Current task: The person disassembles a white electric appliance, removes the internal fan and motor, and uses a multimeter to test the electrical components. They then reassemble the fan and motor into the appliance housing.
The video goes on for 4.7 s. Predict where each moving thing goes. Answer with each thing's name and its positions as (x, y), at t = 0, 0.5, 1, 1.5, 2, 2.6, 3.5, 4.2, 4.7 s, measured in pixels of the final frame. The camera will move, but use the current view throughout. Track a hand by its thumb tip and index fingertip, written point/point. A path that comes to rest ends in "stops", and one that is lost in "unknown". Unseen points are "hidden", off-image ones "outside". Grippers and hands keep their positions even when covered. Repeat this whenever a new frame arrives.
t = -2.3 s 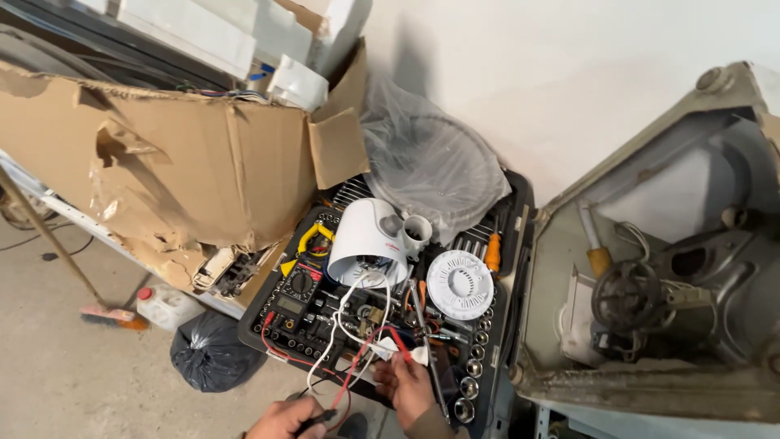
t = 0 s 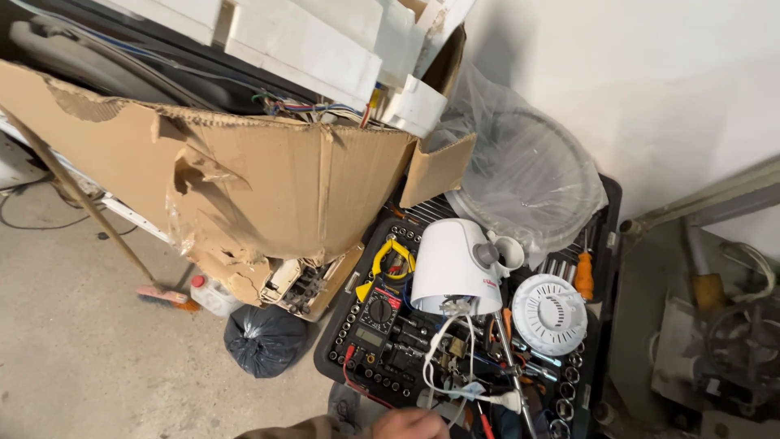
red multimeter probe: hidden (497, 432) outside (518, 431) (506, 428) (517, 423) (525, 419) stops
black multimeter probe: hidden (472, 431) (486, 424) (505, 433) (503, 438) outside (522, 437) (505, 403) (522, 414)
left hand: (437, 438)/(437, 436) outside (461, 428)/(460, 432) outside/(476, 436) outside outside outside (503, 413)/(486, 412) (519, 420)/(502, 415)

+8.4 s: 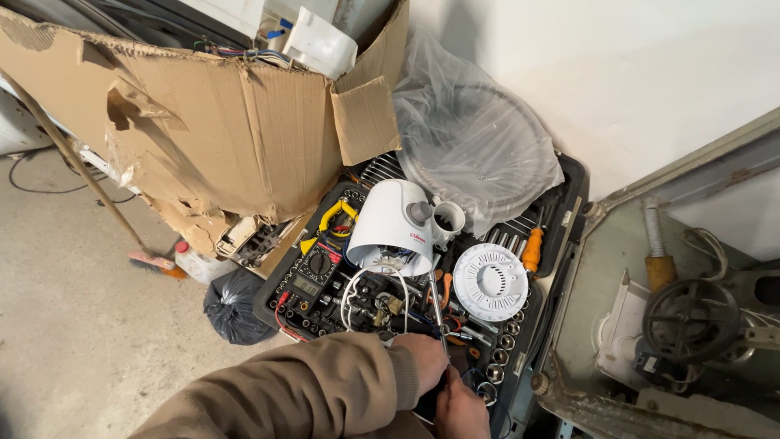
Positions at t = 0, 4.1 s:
left hand: (430, 365)/(427, 367) (398, 214)/(367, 191)
right hand: (446, 390)/(450, 362) (442, 410)/(450, 409)

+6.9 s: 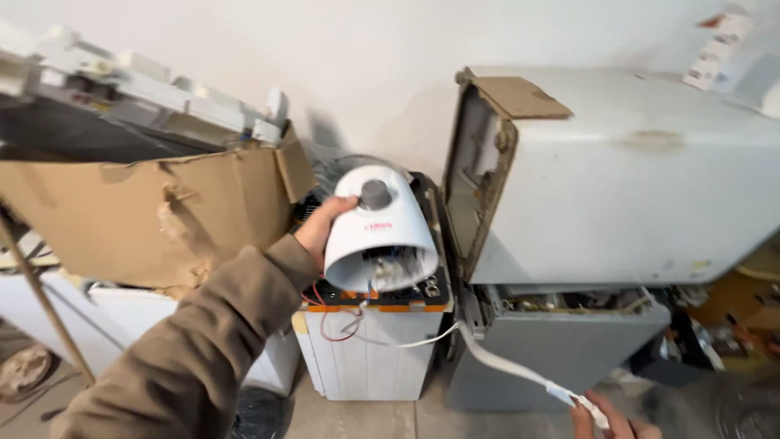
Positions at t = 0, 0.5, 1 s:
white appliance housing with motor: (379, 232) (278, 135) (182, 69)
white power cord with plug: (594, 412) (456, 404) (377, 399)
left hand: (354, 200)/(381, 208) (238, 108)/(270, 114) (87, 16)/(170, 24)

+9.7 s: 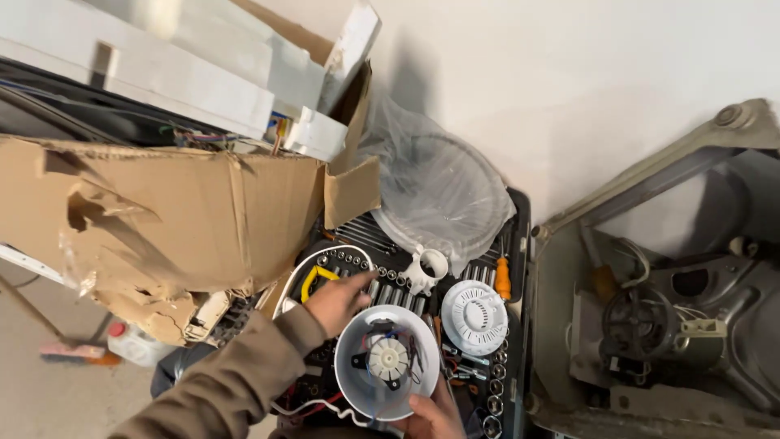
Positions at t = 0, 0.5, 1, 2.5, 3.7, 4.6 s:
white power cord with plug: (296, 302) (321, 303) stops
left hand: (368, 300)/(373, 276) (368, 380)/(353, 298) (361, 367)/(368, 302) (373, 363)/(378, 315) (366, 345)/(368, 327) (358, 359)/(365, 319)
right hand: (413, 396)/(418, 351) (404, 394)/(413, 347) (405, 378)/(435, 322) (418, 360)/(435, 331) (427, 375)/(423, 345) (410, 373)/(409, 333)

